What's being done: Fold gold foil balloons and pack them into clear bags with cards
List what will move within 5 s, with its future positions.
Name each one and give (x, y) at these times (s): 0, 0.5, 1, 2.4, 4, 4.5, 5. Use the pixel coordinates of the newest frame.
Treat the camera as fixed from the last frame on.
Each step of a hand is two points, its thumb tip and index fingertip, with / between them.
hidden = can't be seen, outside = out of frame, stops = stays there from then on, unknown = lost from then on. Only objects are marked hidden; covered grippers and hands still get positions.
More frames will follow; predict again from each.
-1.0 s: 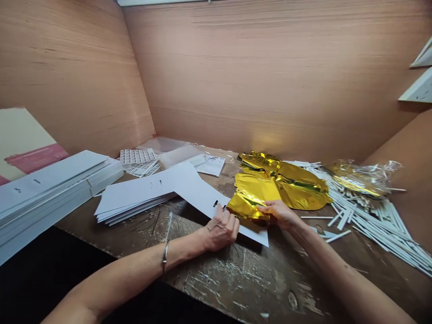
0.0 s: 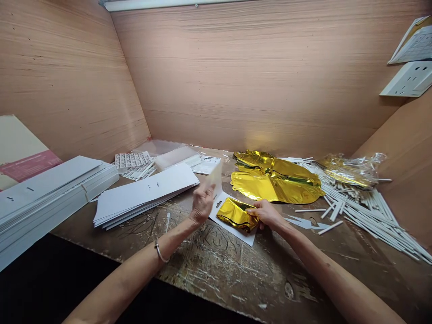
white folding card with hang slot: (219, 202) (236, 216) (237, 216) (240, 218) hidden hidden hidden
clear plastic bag: hidden hidden hidden hidden (181, 154) (182, 154) (183, 144)
left hand: (215, 187)/(217, 183) (247, 251)/(243, 215) (226, 199)/(227, 194) outside (180, 155)/(180, 156) (179, 154)/(179, 158) (183, 139)/(183, 144)
right hand: (245, 212)/(250, 215) (253, 202)/(250, 202) (246, 214)/(246, 205) (247, 215)/(246, 211) unknown

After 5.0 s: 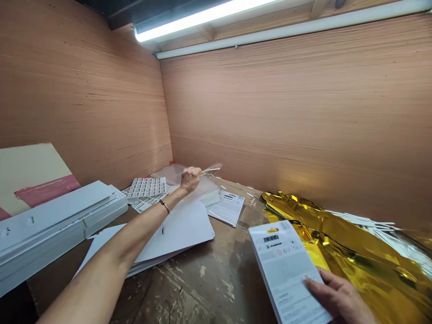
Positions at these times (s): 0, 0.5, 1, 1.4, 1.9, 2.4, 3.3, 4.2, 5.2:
white folding card with hang slot: hidden (300, 244) (294, 239) outside outside (290, 312) (291, 302) (274, 276) (273, 264)
clear plastic bag: (202, 178) (260, 251) (260, 284) (252, 261) (261, 268) (270, 232) (291, 307) (273, 288) (272, 267)
left hand: (203, 174)/(202, 178) (283, 274)/(281, 248) (279, 296)/(276, 295) (255, 261)/(256, 270) (254, 269)/(255, 280) (279, 285)/(276, 265) (281, 321)/(284, 301) (276, 312)/(260, 268) (264, 289)/(269, 282)

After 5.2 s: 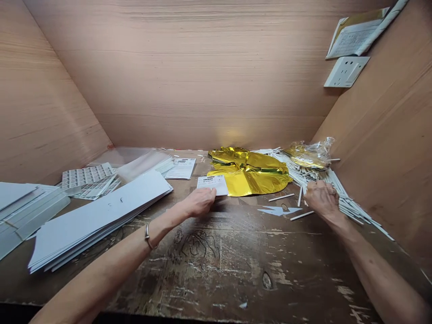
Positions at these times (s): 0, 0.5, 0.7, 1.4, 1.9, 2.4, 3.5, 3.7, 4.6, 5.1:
white folding card with hang slot: (212, 186) (211, 183) (212, 184) (204, 197) (205, 200) (205, 199) (206, 199) (206, 199) (203, 200) (201, 201)
clear plastic bag: (212, 188) (211, 185) (212, 186) (206, 201) (206, 205) (206, 205) (207, 204) (207, 206) (205, 204) (203, 206)
white straw: (300, 196) (240, 189) (239, 190) hidden hidden hidden hidden hidden hidden hidden
left hand: (208, 200)/(212, 197) (215, 192)/(215, 192) (215, 196)/(216, 195) (217, 198)/(213, 196) (216, 201)/(214, 191) (217, 202)/(215, 191) (217, 203)/(216, 192) (215, 202)/(215, 191) (214, 223)/(211, 206) (208, 243)/(213, 208)
right hand: (308, 189)/(308, 190) (260, 195)/(259, 202) (252, 195)/(253, 202) (227, 212)/(226, 211) (228, 212)/(231, 213) (231, 212)/(227, 210) (220, 239)/(216, 240) (250, 212)/(251, 218) (229, 213)/(231, 214) (239, 216)/(228, 217)

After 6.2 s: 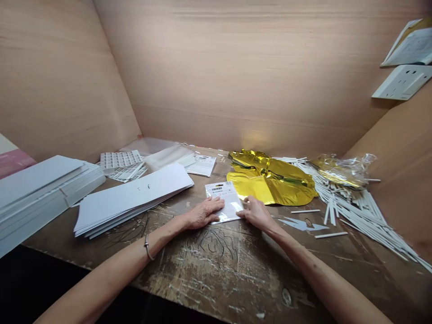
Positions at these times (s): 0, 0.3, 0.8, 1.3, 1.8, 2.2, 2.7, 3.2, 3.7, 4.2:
white folding card with hang slot: (225, 201) (226, 200) (206, 163) stops
clear plastic bag: (225, 202) (225, 201) (206, 164) stops
gold foil balloon: (275, 169) (275, 169) (275, 169) (275, 169) (275, 169) (275, 169) (277, 167) (284, 166) (273, 167) (258, 140)
left hand: (219, 218)/(227, 206) (217, 217)/(226, 203) (213, 179)/(207, 171) (212, 174)/(204, 170) (274, 208)/(271, 191) (275, 205)/(270, 191) (275, 203)/(271, 188) (282, 153)/(279, 155) (269, 164)/(263, 161) (232, 162)/(232, 165)
right hand: (239, 212)/(244, 206) (239, 205)/(248, 206) (211, 169)/(216, 169) (237, 168)/(238, 168) (306, 201)/(308, 192) (291, 182)/(291, 175) (297, 168)/(295, 172) (286, 149)/(289, 152) (278, 145)/(280, 148) (274, 106)/(278, 115)

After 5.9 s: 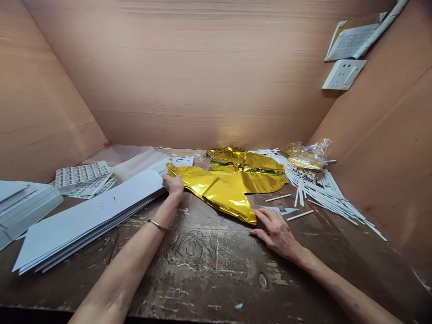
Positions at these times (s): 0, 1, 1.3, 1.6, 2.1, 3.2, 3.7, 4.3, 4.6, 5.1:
gold foil balloon: (216, 191) (215, 192) (223, 188) (226, 200) (226, 208) (224, 210) (228, 209) (229, 210) (231, 211) (235, 210)
left hand: (182, 175)/(173, 172) (226, 206)/(223, 199) (183, 177)/(179, 181) (187, 177)/(185, 179) (227, 232)/(224, 236) (227, 245)/(226, 228) (213, 214)/(218, 208) (215, 212)/(216, 202) (220, 207)/(219, 200) (229, 215)/(226, 216)
right hand: (255, 230)/(252, 212) (257, 218)/(248, 218) (267, 211)/(261, 209) (270, 224)/(259, 223) (244, 212)/(241, 212) (233, 242)/(222, 237) (235, 216)/(235, 219) (240, 219)/(240, 214) (243, 221)/(243, 215) (244, 210)/(245, 203)

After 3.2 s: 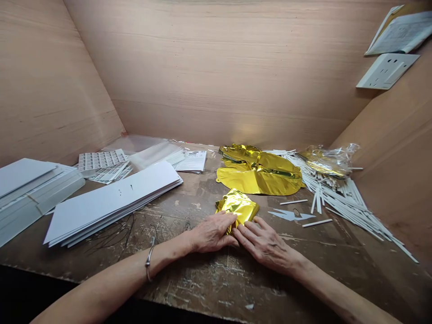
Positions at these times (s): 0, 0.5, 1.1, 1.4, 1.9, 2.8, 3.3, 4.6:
gold foil balloon: (238, 208) (240, 208) (241, 209) (244, 210) (248, 210) (221, 225) (241, 190) (238, 219)
white folding card with hang slot: (122, 194) (122, 194) (122, 194) (122, 194) (122, 194) (122, 195) (191, 201) (233, 202)
left hand: (240, 244)/(239, 227) (226, 211)/(231, 205) (228, 209)/(229, 199) (233, 205)/(232, 198) (242, 214)/(239, 214) (150, 202)/(145, 196) (209, 219)/(210, 212) (218, 211)/(227, 200)
right hand: (246, 242)/(235, 235) (248, 216)/(247, 218) (252, 219)/(253, 214) (256, 222)/(256, 215) (259, 211)/(259, 203) (229, 212)/(232, 218) (244, 190)/(245, 192) (242, 200)/(242, 204)

